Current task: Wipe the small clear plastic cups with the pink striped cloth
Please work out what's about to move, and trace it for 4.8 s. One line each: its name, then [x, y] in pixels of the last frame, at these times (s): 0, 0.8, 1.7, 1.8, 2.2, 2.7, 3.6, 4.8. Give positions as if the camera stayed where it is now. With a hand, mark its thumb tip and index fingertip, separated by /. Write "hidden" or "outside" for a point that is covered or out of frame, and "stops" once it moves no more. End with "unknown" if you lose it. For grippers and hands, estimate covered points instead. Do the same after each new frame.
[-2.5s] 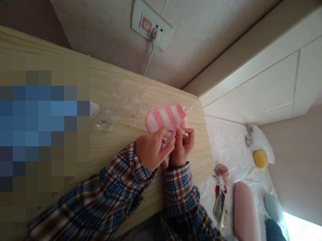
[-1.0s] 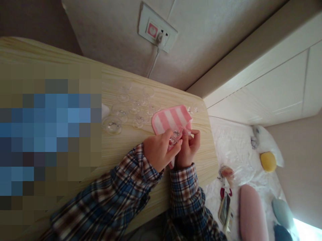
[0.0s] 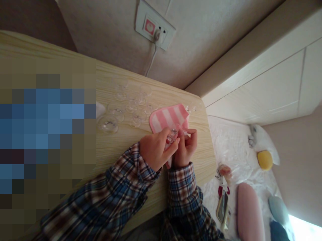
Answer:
pink and white striped cloth: [172, 120] [173, 122] [178, 131] [178, 131] [176, 130] [174, 132] [171, 133] [171, 133]
small clear plastic cup: [173, 135] [174, 136] [171, 139] [171, 139] [172, 140] stops
left hand: [179, 141]/[171, 139] [179, 141]/[171, 141] [174, 145]/[168, 147] [174, 146]/[168, 148] [173, 146]/[169, 146] [175, 146]/[170, 142] [167, 138]/[163, 150] [172, 144]/[167, 149]
right hand: [182, 132]/[184, 133] [183, 132]/[184, 134] [189, 137]/[188, 136] [190, 137]/[189, 135] [186, 139]/[184, 137] [186, 140]/[182, 140] [182, 143]/[179, 142] [182, 143]/[181, 139]

